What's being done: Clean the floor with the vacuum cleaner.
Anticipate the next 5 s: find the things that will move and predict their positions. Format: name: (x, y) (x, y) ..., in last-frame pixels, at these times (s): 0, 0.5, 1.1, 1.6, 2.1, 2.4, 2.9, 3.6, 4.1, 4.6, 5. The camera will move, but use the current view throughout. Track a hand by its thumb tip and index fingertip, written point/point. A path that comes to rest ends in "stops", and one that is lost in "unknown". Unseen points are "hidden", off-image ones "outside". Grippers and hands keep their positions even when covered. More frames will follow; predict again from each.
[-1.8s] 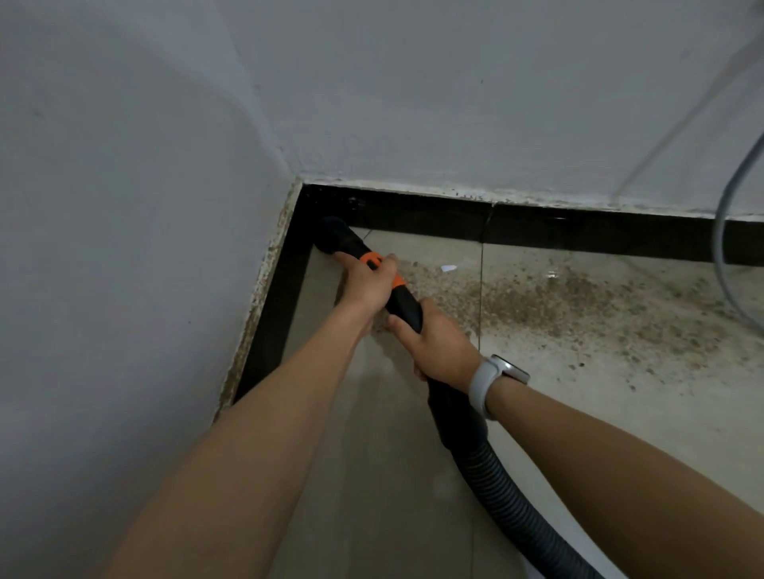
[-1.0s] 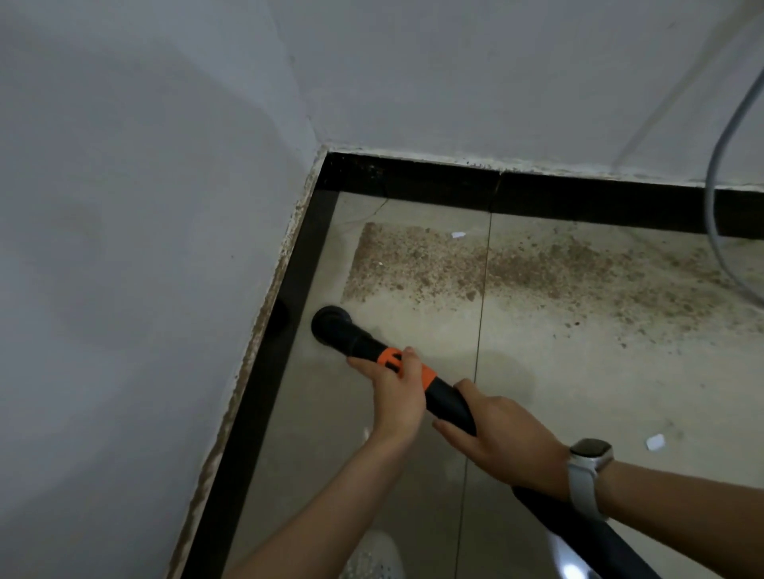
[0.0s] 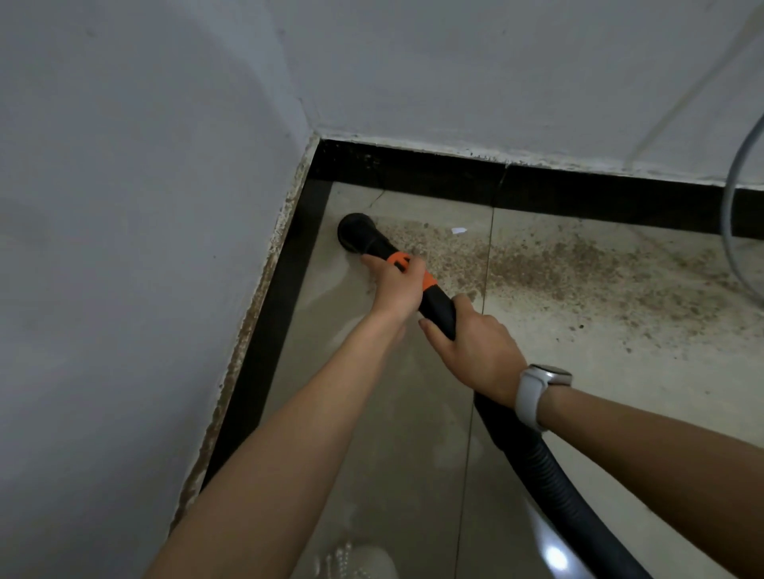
black vacuum hose with orange collar and brush nozzle: (434, 298) (435, 311) (475, 398) (461, 331) (444, 272) (425, 315) (476, 404) (486, 345) (487, 292) (491, 341) (499, 404)
left hand: (417, 258)/(360, 255) (417, 266)/(359, 259) (445, 346)/(380, 339) (441, 286)/(383, 278) (431, 232)/(376, 226) (406, 271)/(350, 264) (448, 346)/(386, 337) (469, 299)/(410, 288) (480, 249)/(428, 236) (483, 291)/(426, 275) (473, 349)/(429, 334)
right hand: (420, 317)/(447, 317) (421, 333)/(448, 331) (462, 429)/(492, 419) (446, 353)/(476, 352) (425, 286)/(449, 292) (410, 335)/(437, 336) (461, 434)/(490, 423) (475, 367)/(509, 368) (475, 310)/(504, 314) (479, 362)/(509, 366) (486, 430)/(511, 416)

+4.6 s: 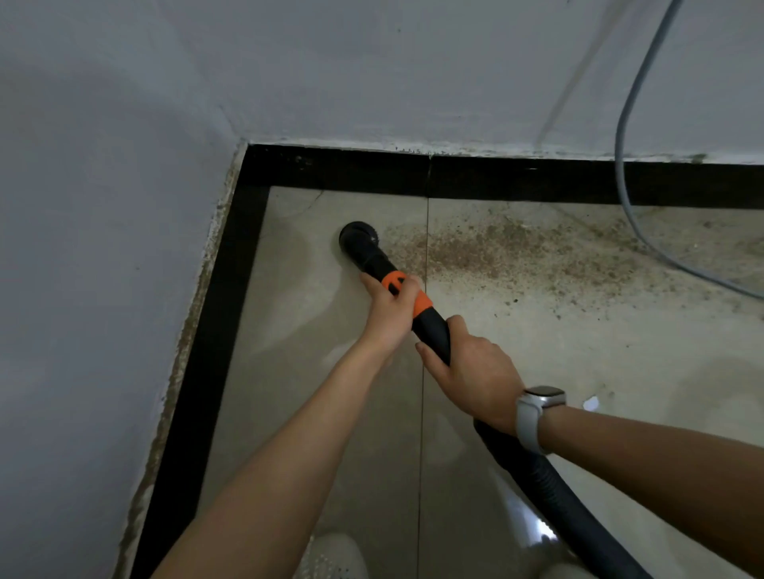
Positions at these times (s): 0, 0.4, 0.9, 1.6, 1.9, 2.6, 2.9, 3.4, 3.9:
black vacuum hose with orange collar and brush nozzle: (427, 321) (438, 378) (483, 360) (451, 290) (443, 338) (492, 407) (516, 407) (487, 346) (465, 283)
left hand: (415, 275)/(364, 266) (410, 330)/(372, 322) (459, 310)/(428, 314) (439, 246)/(408, 250) (419, 289)/(388, 295) (465, 353)/(430, 354) (488, 351)/(456, 350) (468, 298)/(447, 299) (455, 241)/(437, 245)
right hand: (417, 341)/(444, 342) (426, 403)/(450, 388) (470, 385)/(497, 380) (438, 308)/(462, 312) (431, 358)/(457, 354) (485, 435)/(508, 425) (506, 432)/(537, 430) (475, 366)/(509, 367) (455, 299)/(484, 301)

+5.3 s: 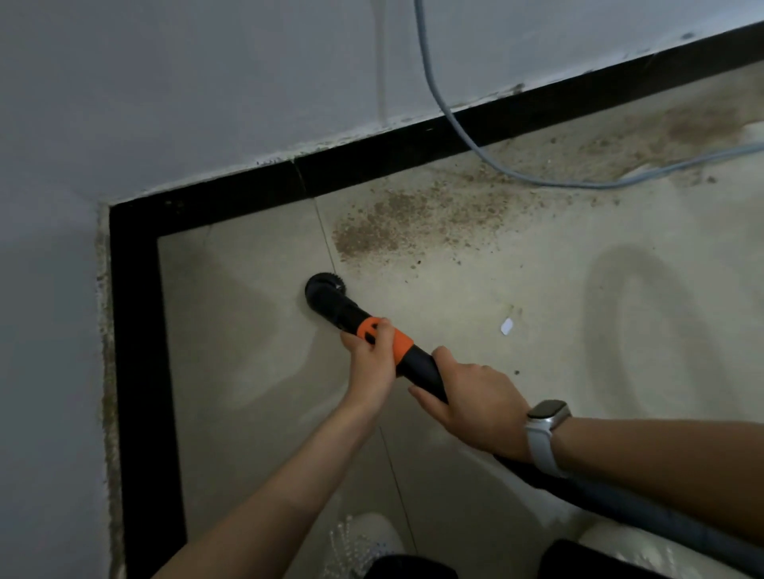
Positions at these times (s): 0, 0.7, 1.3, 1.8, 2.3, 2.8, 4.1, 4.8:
black vacuum hose with orange collar and brush nozzle: (414, 361) (472, 389) (452, 362) (451, 418) (575, 417) (653, 462) (545, 393) (450, 322)
left hand: (381, 319)/(362, 323) (432, 343)/(435, 347) (351, 396)/(312, 364) (320, 411)/(302, 372) (399, 389)/(379, 347) (447, 407)/(424, 346) (406, 393)/(377, 341) (382, 381)/(334, 322)
right hand: (406, 384)/(433, 372) (466, 411)/(490, 399) (425, 359)/(439, 332) (409, 419)/(411, 397) (522, 400)/(534, 387) (597, 428)/(612, 415) (529, 403)/(545, 392) (438, 338)/(451, 321)

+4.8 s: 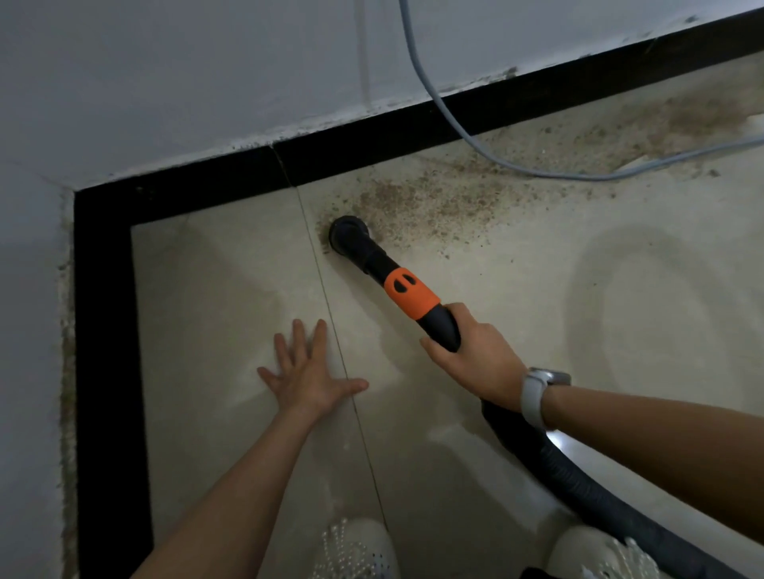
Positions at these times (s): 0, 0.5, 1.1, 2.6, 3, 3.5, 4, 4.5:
black vacuum hose with orange collar and brush nozzle: (436, 320) (420, 323) (396, 251) (418, 245) (385, 266) (416, 288) (391, 255) (410, 305)
right hand: (422, 338)/(437, 319) (420, 352)/(434, 338) (396, 281)/(415, 272) (421, 275)/(439, 265) (392, 297)/(409, 285) (421, 318)/(441, 309) (392, 288)/(412, 277) (414, 336)/(433, 326)

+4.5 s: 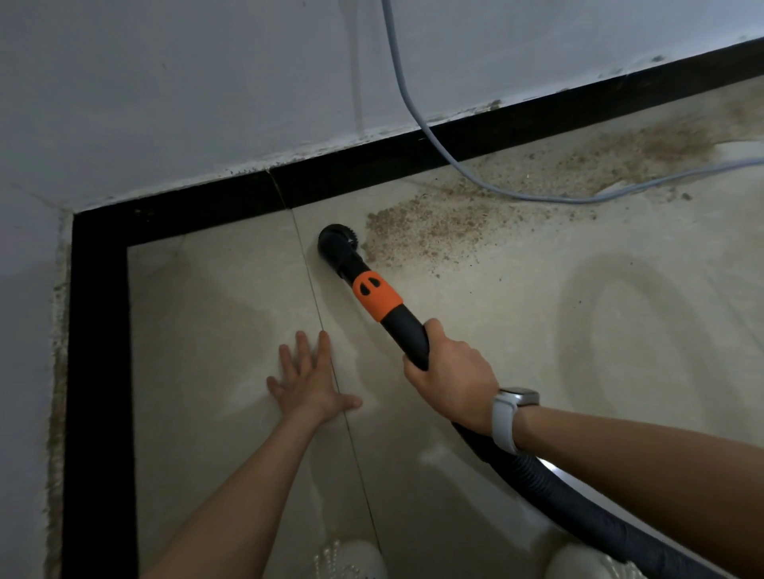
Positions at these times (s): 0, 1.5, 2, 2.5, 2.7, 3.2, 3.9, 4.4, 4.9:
black vacuum hose with orange collar and brush nozzle: (400, 321) (455, 363) (514, 382) (592, 399) (638, 425) (595, 396) (531, 346) (494, 325) (480, 364)
left hand: (358, 401)/(318, 330) (358, 392)/(322, 344) (399, 393)/(354, 343) (414, 394)/(380, 341) (449, 404)/(421, 343) (441, 401)/(419, 340) (392, 378)/(352, 320) (391, 381)/(346, 323) (390, 380)/(346, 322)
right hand: (404, 352)/(423, 342) (429, 357)/(452, 346) (483, 370)/(514, 366) (558, 381)/(586, 385) (604, 401)/(633, 408) (565, 377)/(590, 381) (500, 331)/(529, 335) (464, 315)/(491, 316) (447, 358)/(473, 347)

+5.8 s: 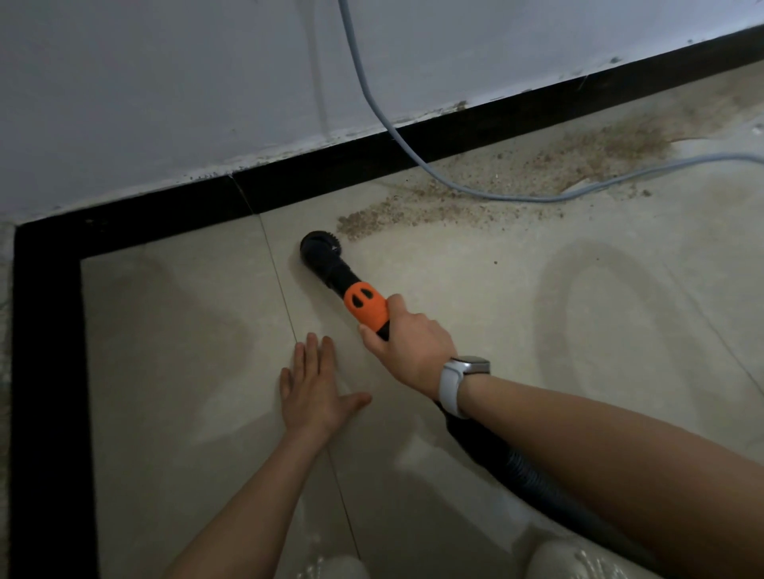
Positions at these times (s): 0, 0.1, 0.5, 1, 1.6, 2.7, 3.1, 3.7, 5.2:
black vacuum hose with orange collar and brush nozzle: (386, 331) (396, 316) (460, 293) (396, 292) (389, 304) (480, 263) (519, 303) (580, 371) (563, 340)
left hand: (367, 387)/(321, 331) (367, 387)/(320, 331) (368, 388)/(321, 332) (368, 388)/(321, 332) (367, 388)/(321, 333) (369, 388)/(325, 329) (376, 386)/(354, 330) (425, 400)/(393, 335) (439, 399)/(422, 329)
right hand: (359, 324)/(389, 318) (371, 308)/(399, 304) (436, 281)/(467, 285) (373, 284)/(400, 282) (364, 297)/(394, 292) (458, 253)/(484, 259) (491, 293)/(516, 296) (549, 358)/(575, 355) (538, 324)/(563, 330)

